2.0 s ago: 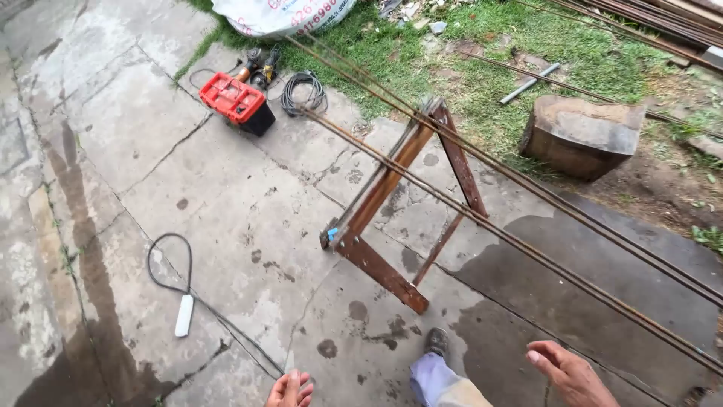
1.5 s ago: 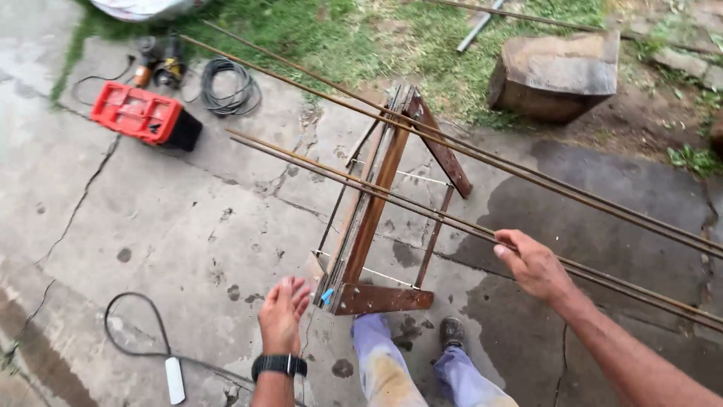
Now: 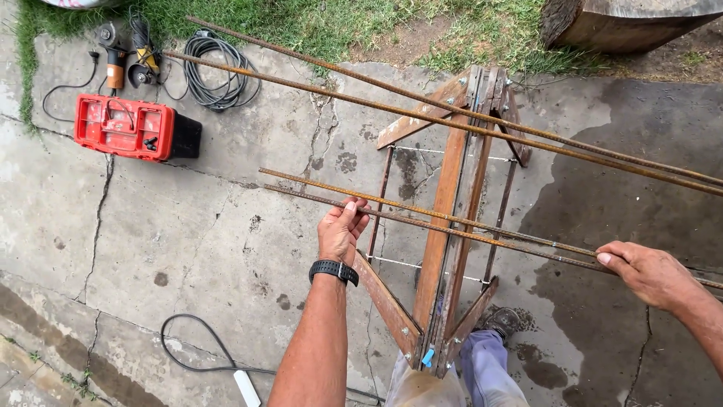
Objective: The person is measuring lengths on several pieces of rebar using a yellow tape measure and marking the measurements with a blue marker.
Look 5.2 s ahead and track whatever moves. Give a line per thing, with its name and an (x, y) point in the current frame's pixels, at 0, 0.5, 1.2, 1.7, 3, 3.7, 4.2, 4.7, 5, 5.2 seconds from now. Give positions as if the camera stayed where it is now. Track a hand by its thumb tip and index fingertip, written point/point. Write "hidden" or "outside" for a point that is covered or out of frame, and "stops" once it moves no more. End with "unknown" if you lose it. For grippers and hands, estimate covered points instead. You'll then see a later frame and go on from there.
pair of rusty rebar rods: (497, 235) (511, 246) (490, 242) (509, 249) (534, 235) (534, 235) (534, 235) (539, 245) (528, 252) (525, 250)
small blue chalk marker: (428, 357) (428, 357) (428, 357) (428, 357) (430, 356) outside (393, 338) (362, 238) (360, 205) (354, 195)
left hand: (353, 204)/(352, 202) (353, 204)/(355, 199) (357, 206)/(360, 199) (351, 206)/(355, 199) (432, 372)/(424, 359) outside (343, 307)/(345, 289) (328, 194)/(322, 194) (326, 189)/(316, 196) (323, 187)/(314, 194)
right hand: (603, 253)/(599, 260) (604, 263)/(599, 265) (614, 268)/(613, 274) (611, 265)/(605, 269) (490, 380)/(486, 375) outside (393, 342)/(394, 337) (358, 242)/(362, 234) (358, 209)/(362, 200) (353, 197)/(351, 192)

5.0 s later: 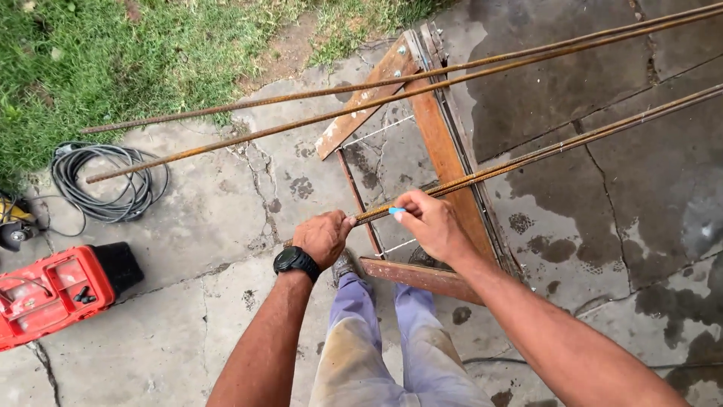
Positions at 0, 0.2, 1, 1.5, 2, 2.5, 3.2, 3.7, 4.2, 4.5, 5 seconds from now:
pair of rusty rebar rods: (508, 166) (506, 166) (540, 153) (534, 156) (523, 163) (543, 155) (543, 148) (555, 128) (564, 105) (564, 105) (543, 137)
small blue chalk marker: (395, 210) (381, 204) (451, 223) (492, 166) (495, 174) (556, 155) (590, 143) (649, 299) outside outside outside
left hand: (351, 217)/(340, 230) (350, 216)/(341, 229) (355, 222)/(346, 234) (448, 186)/(430, 198) (450, 182)/(434, 198) (445, 183)/(437, 202) (448, 187)/(436, 202) (450, 186)/(430, 197) (564, 191)/(542, 185) (658, 166)/(636, 153) (629, 132)/(611, 114)
right hand: (399, 214)/(395, 204) (384, 207)/(380, 204) (451, 229)/(449, 219) (489, 174)/(486, 167) (488, 180)/(488, 178) (545, 163)/(545, 156) (579, 152)/(577, 149) (636, 303)/(642, 306) outside outside outside

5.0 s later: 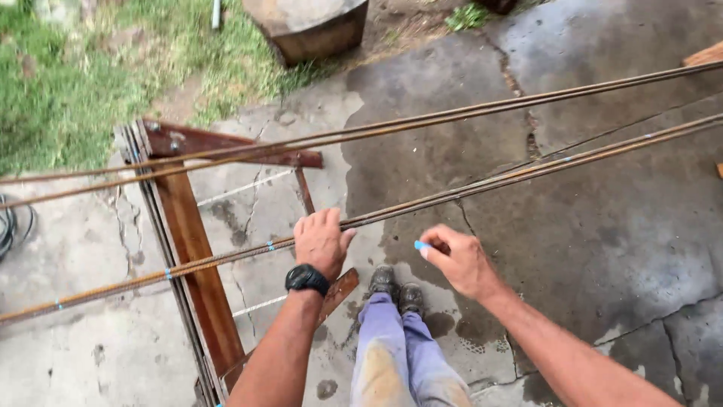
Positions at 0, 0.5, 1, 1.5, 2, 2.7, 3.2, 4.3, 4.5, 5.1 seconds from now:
pair of rusty rebar rods: (390, 211) (366, 229) (378, 229) (432, 218) (430, 222) (485, 200) (496, 197) (532, 199) (501, 206) (488, 208)
small blue chalk marker: (420, 245) (364, 209) (385, 256) (480, 187) (460, 185) (547, 275) (604, 179) (598, 181) (616, 168) (605, 156)
left hand: (354, 232)/(338, 213) (357, 229)/(340, 225) (358, 229)/(341, 224) (413, 216)/(395, 199) (441, 204)/(422, 207) (441, 204)/(421, 208) (531, 182)/(505, 172) (539, 185)/(514, 180) (542, 186)/(528, 168) (550, 177)/(523, 177)
right hand: (425, 251)/(422, 242) (367, 210)/(368, 210) (383, 258)/(387, 258) (484, 194)/(482, 188) (464, 187)/(463, 185) (549, 278)/(550, 282) (611, 183)/(607, 178) (603, 184)/(597, 179) (619, 171)/(613, 167) (610, 158)/(605, 153)

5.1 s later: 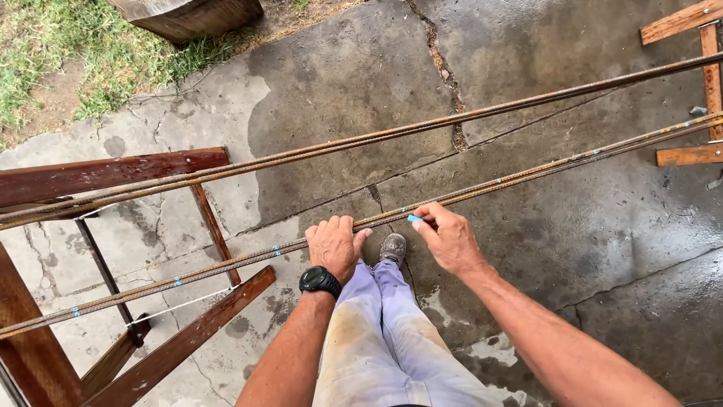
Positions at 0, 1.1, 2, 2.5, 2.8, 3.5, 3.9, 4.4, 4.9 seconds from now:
pair of rusty rebar rods: (384, 216) (450, 197) (431, 203) (426, 205) (381, 217) (362, 226) (370, 220) (334, 233) (361, 223)
small blue chalk marker: (415, 219) (389, 243) (480, 209) (440, 219) (569, 190) (399, 220) (394, 212) (389, 211) (386, 212)
left hand: (371, 232)/(349, 228) (358, 237)/(347, 210) (359, 237)/(349, 212) (360, 237)/(349, 214) (372, 249)/(370, 220) (356, 231)/(359, 232) (360, 220)/(363, 223) stops
right hand: (419, 222)/(415, 215) (387, 247)/(387, 239) (482, 211)/(485, 185) (443, 222)/(443, 200) (572, 195)/(579, 192) (401, 225)/(399, 217) (396, 212)/(395, 210) (390, 213)/(391, 213) (387, 215)/(387, 212)

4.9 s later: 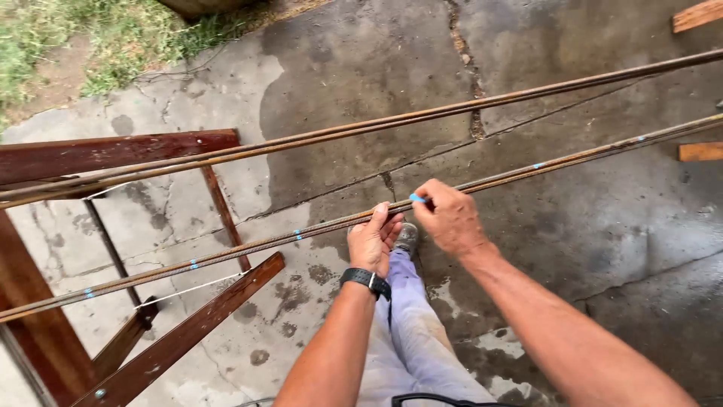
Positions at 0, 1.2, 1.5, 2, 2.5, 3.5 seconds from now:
pair of rusty rebar rods: (390, 209) (403, 209) (401, 209) (473, 190) (407, 211) (407, 211)
small blue chalk marker: (417, 198) (418, 215) (412, 203) (507, 252) (612, 212) (641, 296)
left hand: (388, 206)/(389, 211) (387, 209)/(388, 213) (388, 208)/(389, 215) (394, 211)/(396, 217) (506, 202)/(497, 209) (697, 70)/(672, 109)
right hand: (417, 201)/(418, 198) (418, 218)/(419, 214) (411, 206)/(414, 207) (508, 258)/(508, 249) (615, 218)/(610, 211) (644, 300)/(642, 301)

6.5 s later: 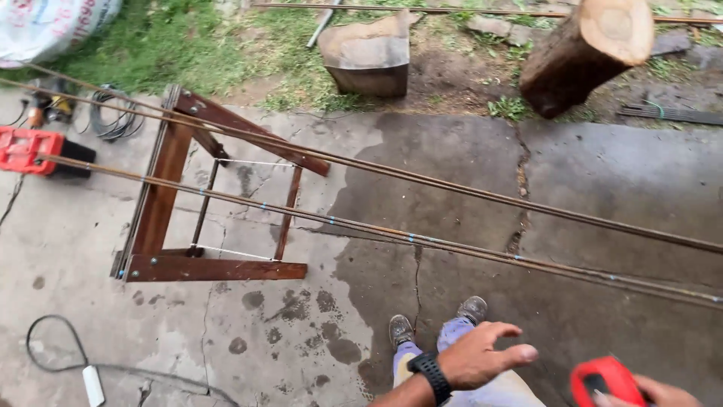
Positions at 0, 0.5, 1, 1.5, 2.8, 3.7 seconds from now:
small blue chalk marker: hidden hidden hidden hidden (504, 260) (486, 272)
red tape measure with yellow blade: (604, 382) (466, 391) (404, 364) (313, 250) (324, 231) (324, 230)
left hand: (526, 350)/(518, 337) (492, 406)/(467, 379) (428, 355)/(414, 365) (331, 241)/(328, 246) (341, 213)/(338, 221) (341, 213)/(339, 220)
right hand: (575, 385)/(580, 372) (489, 378)/(477, 380) (508, 354)/(512, 356) (500, 270)/(505, 273) (503, 262)/(504, 261) (491, 275)/(492, 278)

